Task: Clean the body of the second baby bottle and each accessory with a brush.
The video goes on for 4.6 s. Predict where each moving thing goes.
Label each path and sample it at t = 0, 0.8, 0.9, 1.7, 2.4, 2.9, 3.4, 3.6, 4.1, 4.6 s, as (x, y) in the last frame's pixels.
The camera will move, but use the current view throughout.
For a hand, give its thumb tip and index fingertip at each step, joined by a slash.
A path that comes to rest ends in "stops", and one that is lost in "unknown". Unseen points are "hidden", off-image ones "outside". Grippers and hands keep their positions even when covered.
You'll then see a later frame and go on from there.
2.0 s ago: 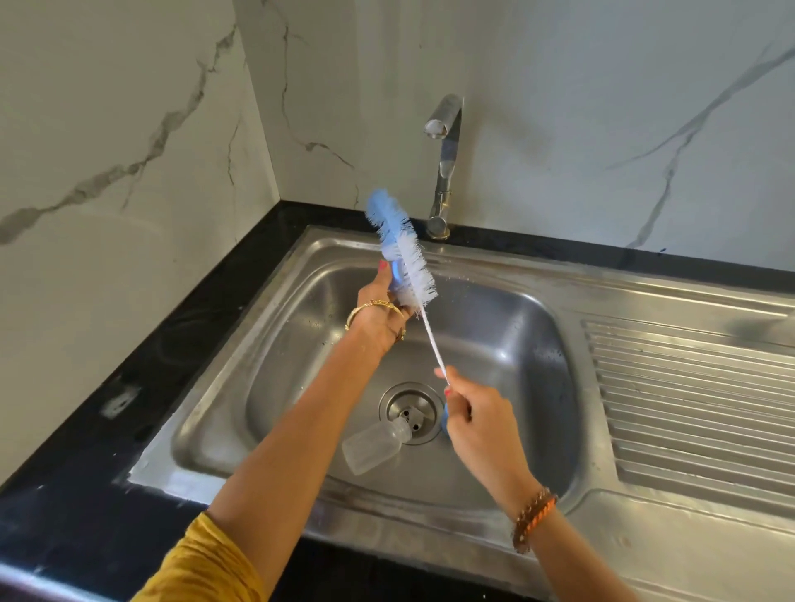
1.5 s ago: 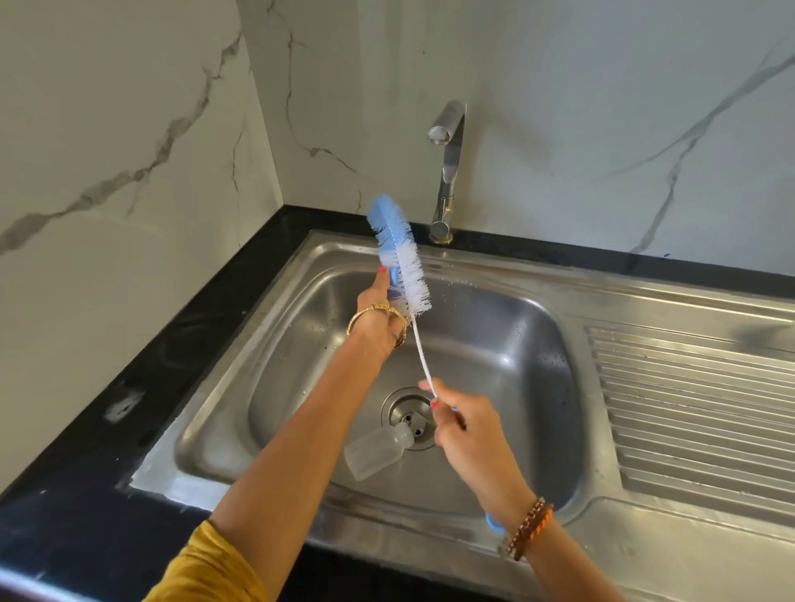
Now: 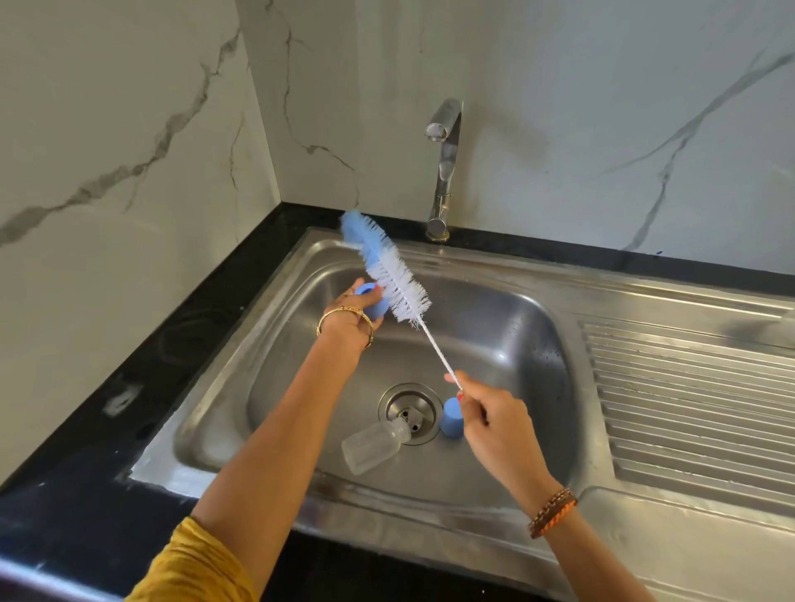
blue and white bottle brush: (412, 312) (417, 296) (422, 284) (413, 282) (414, 295) (407, 302) (423, 289) (414, 291) (407, 324) (438, 303)
blue bottle collar ring: (374, 299) (406, 309) (412, 307) (398, 295) (390, 276) (381, 277) (402, 290) (400, 287) (381, 294) (414, 301)
left hand: (381, 294)/(381, 283) (392, 286)/(404, 289) (398, 286)/(407, 289) (385, 281)/(390, 275) (382, 260)/(396, 260) (381, 262)/(391, 263) (393, 280)/(410, 283) (392, 275)/(406, 276) (374, 284)/(384, 288) (403, 288)/(418, 293)
right hand: (464, 394)/(441, 374) (460, 391)/(442, 358) (463, 373)/(446, 345) (457, 373)/(439, 337) (450, 389)/(435, 353) (454, 392)/(437, 351) (455, 382)/(437, 351) (450, 389)/(433, 354) (449, 416)/(432, 377) (470, 397)/(454, 361)

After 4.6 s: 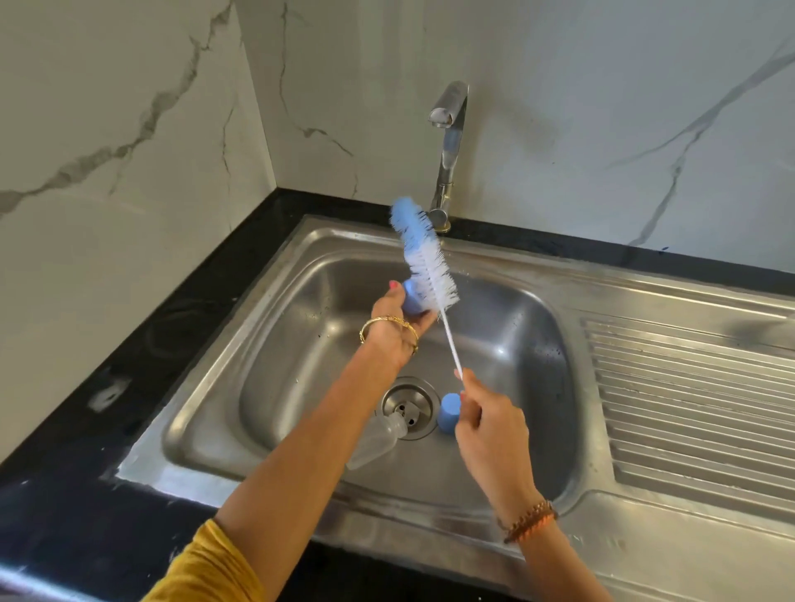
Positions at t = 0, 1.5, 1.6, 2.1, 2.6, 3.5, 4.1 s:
blue and white bottle brush: (439, 299) (431, 301) (445, 284) (412, 303) (417, 303) (423, 358) (444, 362)
blue bottle collar ring: (414, 295) (421, 294) (423, 284) (398, 291) (404, 297) (358, 399) (352, 399)
left hand: (402, 282)/(418, 287) (411, 281)/(423, 285) (413, 276)/(427, 282) (395, 277)/(399, 284) (400, 288)/(403, 295) (370, 415)/(365, 385) (415, 405)/(403, 400)
right hand: (469, 398)/(454, 359) (468, 402)/(448, 365) (477, 386)/(461, 348) (448, 406)/(429, 369) (453, 394)/(432, 360) (466, 425)/(449, 407) (472, 437)/(462, 420)

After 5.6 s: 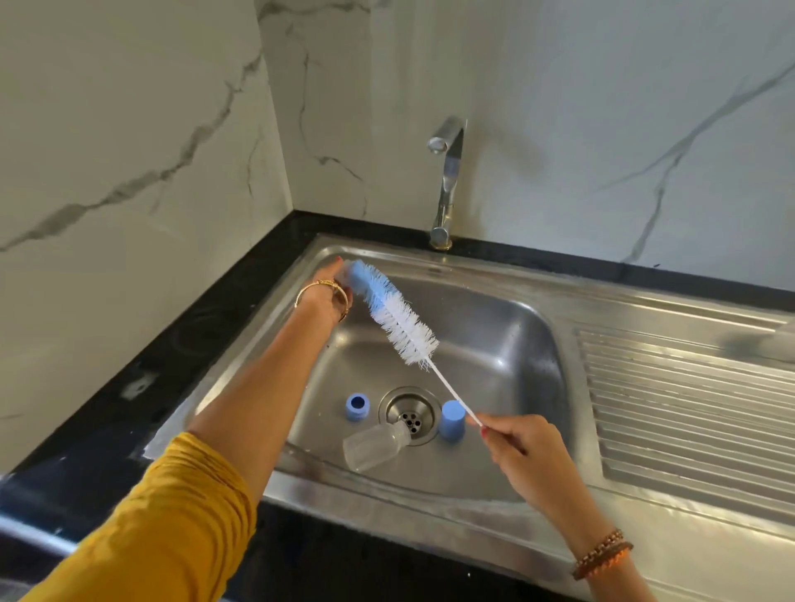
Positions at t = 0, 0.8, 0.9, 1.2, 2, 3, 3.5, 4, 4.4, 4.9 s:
blue and white bottle brush: (421, 351) (419, 337) (431, 330) (440, 289) (411, 291) (420, 284) (439, 288) (433, 352) (435, 348) (432, 344)
clear bottle nipple: hidden (343, 238) (345, 236) (385, 262) (391, 273) (395, 276) (397, 277) (352, 257) (359, 253) (353, 241)
left hand: (344, 257)/(346, 265) (361, 238)/(359, 232) (361, 241)/(358, 231) (389, 259)/(384, 259) (393, 264)/(390, 260) (409, 298)/(408, 285) (400, 288)/(394, 277) (345, 244)/(349, 257) (358, 239)/(367, 259) (368, 235)/(378, 254)
right hand: (485, 425)/(457, 422) (459, 433)/(442, 430) (473, 423)/(450, 421) (464, 374)/(445, 370) (430, 374)/(408, 365) (452, 373)/(436, 346) (472, 368)/(455, 357) (493, 436)/(469, 416) (499, 477)/(477, 428) (493, 447)/(472, 420)

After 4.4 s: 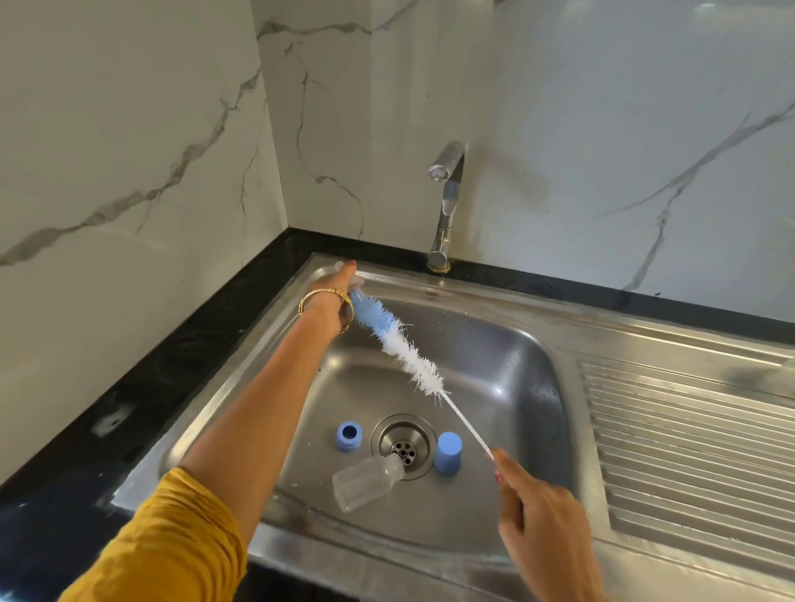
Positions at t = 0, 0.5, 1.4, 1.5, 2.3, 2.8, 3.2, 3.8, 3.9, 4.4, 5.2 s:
blue and white bottle brush: (432, 384) (429, 379) (420, 362) (410, 354) (405, 351) (391, 348) (421, 371) (434, 398) (435, 406) (463, 402) (484, 395)
clear bottle nipple: (354, 279) (348, 268) (306, 277) (301, 278) (320, 255) (313, 237) (333, 310) (354, 383) (356, 384) (368, 388) (388, 396)
blue bottle cap: (448, 452) (448, 452) (448, 452) (448, 452) (448, 452) (448, 452) (448, 452) (448, 452) (448, 452) (448, 452) (446, 407)
left hand: (353, 263)/(362, 283) (364, 260)/(374, 279) (331, 268)/(323, 278) (316, 275)/(313, 283) (309, 242)/(318, 249) (305, 226)/(326, 234) (306, 290)/(318, 299) (366, 382)/(354, 391) (370, 387)/(359, 395) (394, 395)/(389, 391) (454, 413)/(437, 389)
right hand: (499, 528)/(476, 473) (493, 494)/(470, 464) (474, 443)/(487, 400) (498, 425)/(523, 406) (498, 452)/(495, 454) (478, 476)/(487, 498) (511, 444)/(507, 479) (502, 464)/(511, 491) (503, 467)/(512, 497) (533, 464)/(536, 493) (543, 469)/(553, 487)

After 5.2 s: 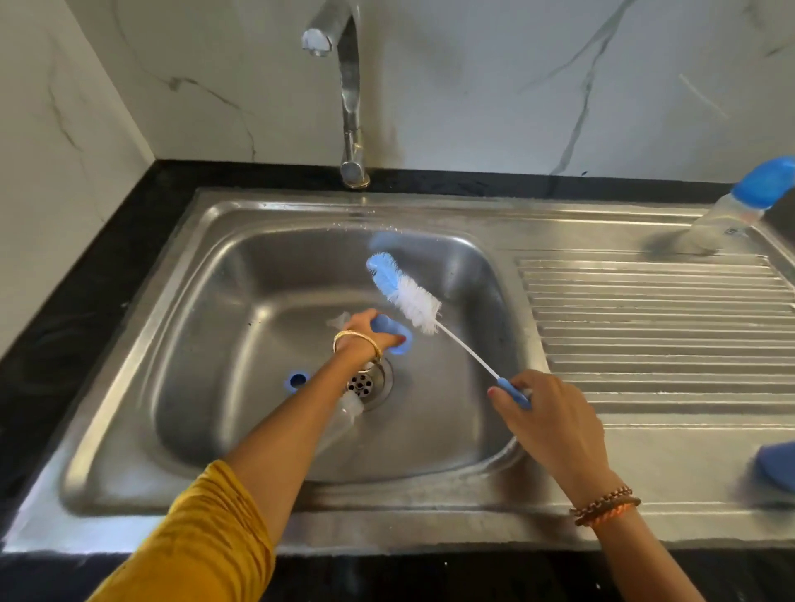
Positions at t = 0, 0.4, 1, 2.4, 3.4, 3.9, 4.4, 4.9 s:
blue and white bottle brush: (427, 317) (393, 287) (322, 299) (339, 259) (329, 271) (339, 277) (332, 256) (328, 260)
blue bottle cap: (393, 334) (282, 261) (170, 228) (219, 187) (216, 188) (223, 184) (203, 180) (196, 178)
left hand: (402, 338)/(381, 317) (279, 250)/(276, 258) (159, 206)/(176, 225) (243, 169)/(230, 192) (224, 166)/(247, 182) (243, 175)/(252, 192) (215, 162)/(226, 183) (214, 160)/(221, 179)
right hand: (494, 376)/(506, 390) (489, 365)/(487, 368) (448, 369)/(453, 367) (475, 330)/(461, 336) (431, 355)/(440, 371) (433, 356)/(440, 371) (459, 324)/(461, 336) (434, 346)/(443, 357)

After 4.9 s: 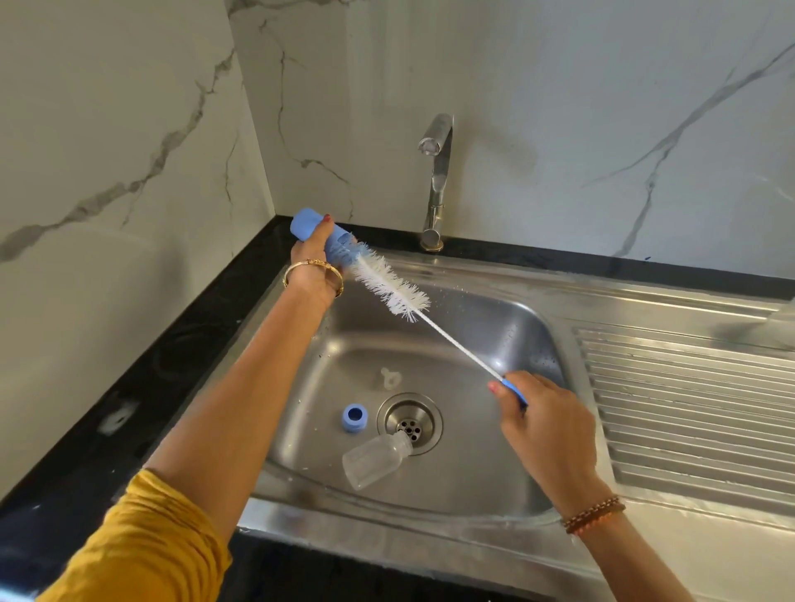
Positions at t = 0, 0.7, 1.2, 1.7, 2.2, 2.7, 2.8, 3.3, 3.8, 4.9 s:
blue and white bottle brush: (409, 304) (396, 308) (424, 296) (430, 290) (451, 294) (437, 291) (433, 303) (439, 312) (462, 315) (616, 344)
blue bottle cap: (317, 231) (311, 233) (353, 268) (412, 308) (418, 293) (394, 280) (382, 282) (402, 274) (390, 296) (509, 364)
left hand: (333, 219)/(332, 233) (316, 217)/(331, 226) (351, 248)/(360, 264) (405, 291)/(413, 306) (410, 282)/(416, 291) (392, 271)/(402, 273) (380, 275)/(390, 274) (391, 268)/(409, 271) (391, 291)/(379, 294) (507, 358)/(502, 356)
right hand: (493, 392)/(501, 403) (477, 402)/(485, 429) (491, 395)/(476, 411) (487, 382)/(497, 421) (485, 401)/(482, 423) (492, 401)/(494, 436) (496, 412)/(500, 447) (466, 433)/(444, 448) (490, 431)/(466, 450) (645, 446)/(654, 423)

